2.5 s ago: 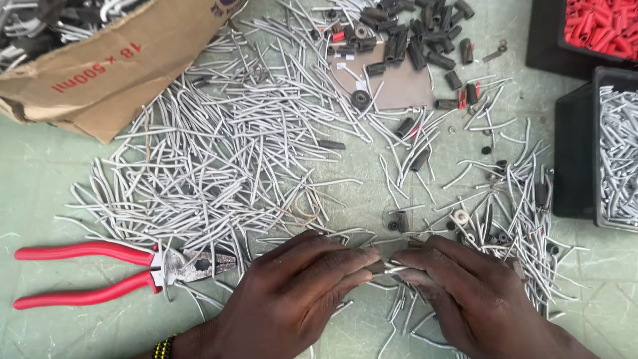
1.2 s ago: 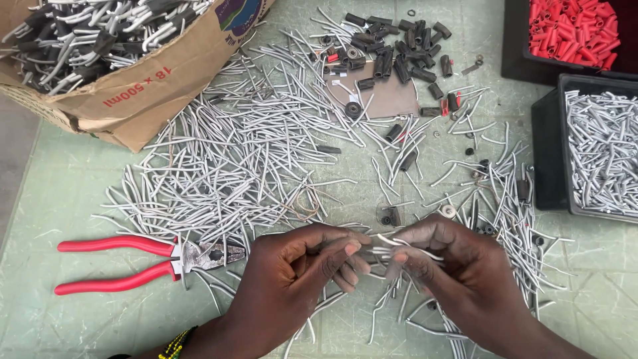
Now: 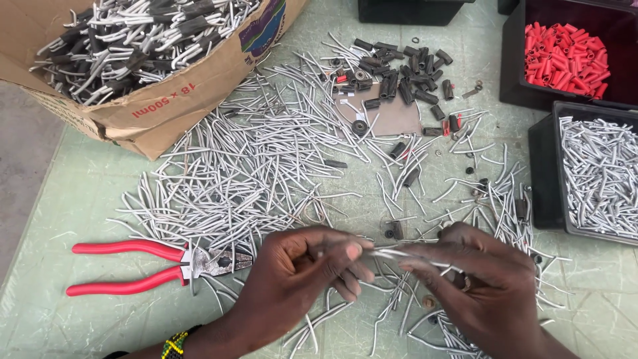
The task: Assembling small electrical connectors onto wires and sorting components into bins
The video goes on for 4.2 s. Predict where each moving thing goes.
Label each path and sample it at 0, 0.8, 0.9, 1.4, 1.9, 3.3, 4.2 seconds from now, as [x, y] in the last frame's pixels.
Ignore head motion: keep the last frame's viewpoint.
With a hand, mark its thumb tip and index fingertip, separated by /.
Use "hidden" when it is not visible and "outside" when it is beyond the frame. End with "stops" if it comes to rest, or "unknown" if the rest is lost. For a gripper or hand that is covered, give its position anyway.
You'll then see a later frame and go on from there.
black connector sleeve: [363, 251] [377, 271] [371, 264] [374, 264] [366, 253] [360, 245] [366, 250]
bunch of short white wires: [404, 256] [399, 278] [399, 265] [397, 266] [397, 251] [390, 244] [389, 247]
left hand: [356, 250]/[372, 248] [362, 268]/[378, 260] [356, 256]/[372, 252] [362, 261]/[375, 255] [354, 250]/[369, 242] [348, 246]/[368, 236] [359, 257]/[368, 243]
right hand: [406, 268]/[405, 247] [405, 285]/[389, 258] [410, 283]/[394, 239] [402, 273]/[386, 256] [408, 263]/[404, 228] [418, 258]/[409, 239] [417, 247]/[407, 231]

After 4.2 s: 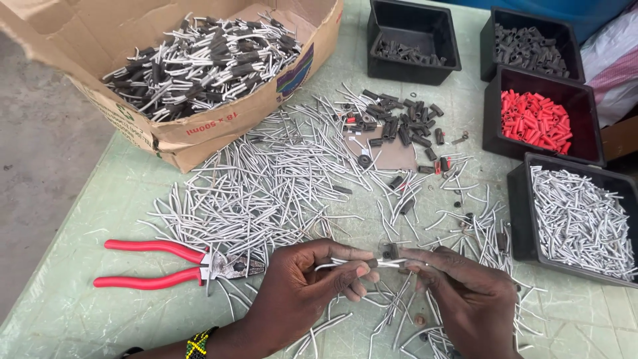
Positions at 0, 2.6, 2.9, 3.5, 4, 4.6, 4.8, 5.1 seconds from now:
bunch of short white wires: hidden hidden hidden hidden hidden [419, 202] [402, 204] [386, 205]
left hand: [364, 268]/[372, 258] [334, 122]/[359, 115] [362, 111]/[370, 113] [319, 186]/[329, 176] [303, 194]/[316, 189] [300, 205]/[333, 183] [301, 207]/[333, 185] [304, 213]/[333, 191]

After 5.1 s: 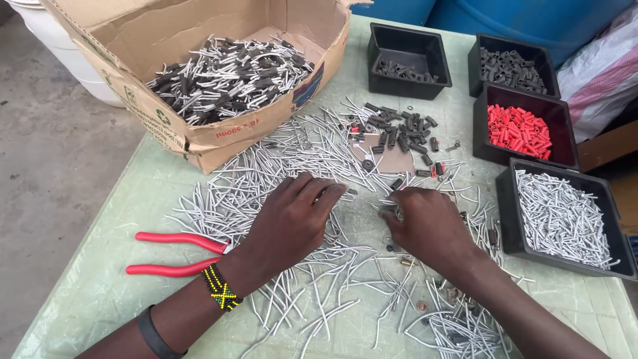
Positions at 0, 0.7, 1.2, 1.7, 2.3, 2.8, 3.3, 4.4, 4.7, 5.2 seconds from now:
black connector sleeve: hidden [377, 229] [378, 237] [382, 239] [389, 254] [392, 263] [400, 270] [376, 242] [376, 240] [385, 254]
bunch of short white wires: [387, 203] [415, 258] [403, 251] [401, 251] [397, 265] [409, 258] [402, 259] [408, 243] [402, 239] [407, 244]
left hand: [316, 207]/[342, 187] [364, 235]/[387, 220] [368, 242]/[385, 229] [368, 244]/[387, 233] [382, 251]/[390, 250] [384, 257]/[393, 256] [394, 271]/[401, 268] [368, 235]/[371, 236] [368, 236]/[371, 235] [378, 252]/[381, 247]
right hand: [381, 215]/[394, 219] [421, 265]/[416, 283] [418, 261]/[413, 245] [425, 262]/[409, 249] [404, 280]/[392, 251] [410, 271]/[391, 250] [411, 269]/[393, 248] [432, 246]/[419, 239] [439, 245]/[430, 231] [419, 260]/[409, 248]

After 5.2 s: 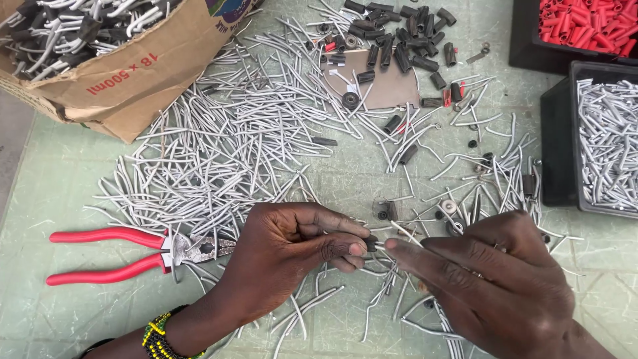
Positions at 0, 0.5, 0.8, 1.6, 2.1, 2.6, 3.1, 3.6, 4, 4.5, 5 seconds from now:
black connector sleeve: [370, 243] [375, 252] [365, 237] [363, 230] [370, 243] [371, 240] [369, 234] [383, 241] [379, 233] [359, 219] [349, 203]
bunch of short white wires: [399, 237] [392, 257] [390, 239] [393, 231] [390, 247] [389, 245] [388, 246] [398, 240] [366, 231] [389, 224] [376, 206]
left hand: [359, 245]/[365, 232] [364, 253]/[368, 240] [355, 241]/[359, 227] [350, 230]/[353, 222] [362, 245]/[363, 233] [362, 243]/[363, 229] [358, 243]/[359, 229] [365, 248]/[374, 229] [352, 227]/[373, 219] [341, 217]/[363, 202] [333, 205]/[351, 191]
right hand: [417, 260]/[400, 246] [405, 268]/[390, 225] [419, 254]/[417, 225] [451, 219]/[429, 228] [429, 250]/[406, 238] [433, 254]/[393, 243] [390, 276]/[387, 236] [406, 253]/[408, 236] [405, 257]/[399, 237] [419, 235]/[410, 192] [391, 238]/[394, 226]

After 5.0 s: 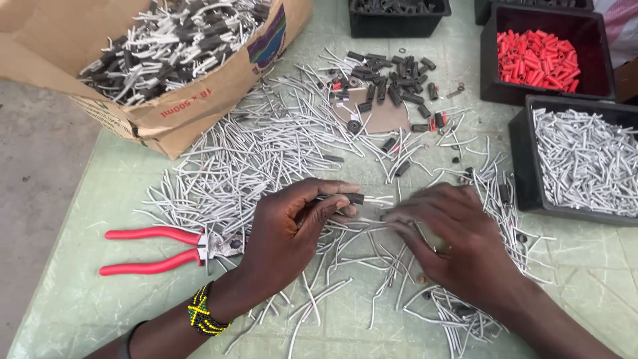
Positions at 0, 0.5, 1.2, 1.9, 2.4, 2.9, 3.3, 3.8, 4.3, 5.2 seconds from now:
black connector sleeve: [354, 198] [363, 211] [364, 214] outside hidden hidden hidden hidden hidden hidden
bunch of short white wires: [375, 200] [385, 215] [379, 216] outside hidden hidden hidden hidden hidden hidden
bunch of short white wires: hidden hidden hidden hidden hidden hidden hidden hidden [364, 248] [385, 209]
left hand: [342, 199]/[356, 190] [349, 210]/[364, 202] [355, 219]/[365, 207] outside [345, 60]/[361, 67] [374, 99]/[393, 77] [308, 179]/[311, 168] [282, 172]/[287, 164] [331, 214]/[324, 198] [331, 208]/[335, 193]
right hand: [388, 232]/[390, 221] [430, 210]/[414, 214] [395, 241]/[401, 215] [397, 249]/[391, 235] [393, 267]/[385, 257] [383, 264]/[374, 247] [338, 269]/[327, 217] [303, 236]/[290, 215] [383, 242]/[350, 231] [383, 219]/[380, 198]

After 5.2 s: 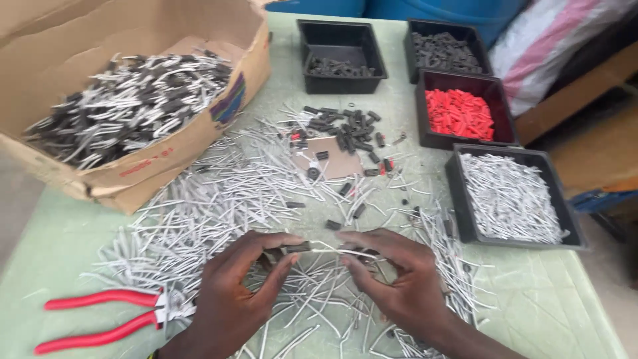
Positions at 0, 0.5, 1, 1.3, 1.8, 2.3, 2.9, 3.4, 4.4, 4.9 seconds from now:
black connector sleeve: [297, 247] [297, 252] [307, 265] [297, 256] [296, 250] [304, 257] [313, 262] [306, 256] [293, 245] [306, 258]
bunch of short white wires: [345, 251] [347, 249] [338, 262] [344, 261] [356, 244] [348, 251] [347, 262] [329, 258] [315, 240] [327, 258]
left hand: [294, 255]/[298, 241] [296, 261]/[298, 245] [298, 273]/[303, 257] [292, 264]/[296, 247] [294, 263]/[297, 249] [296, 260]/[307, 252] [306, 269]/[314, 255] [300, 263]/[309, 248] [289, 252]/[297, 237] [301, 264]/[309, 250]
right hand: [343, 262]/[339, 242] [345, 255]/[346, 240] [337, 269]/[335, 256] [345, 266]/[346, 249] [359, 253]/[360, 242] [354, 263]/[350, 248] [335, 276]/[328, 256] [342, 269]/[327, 245] [344, 259]/[338, 249] [347, 254]/[342, 260]

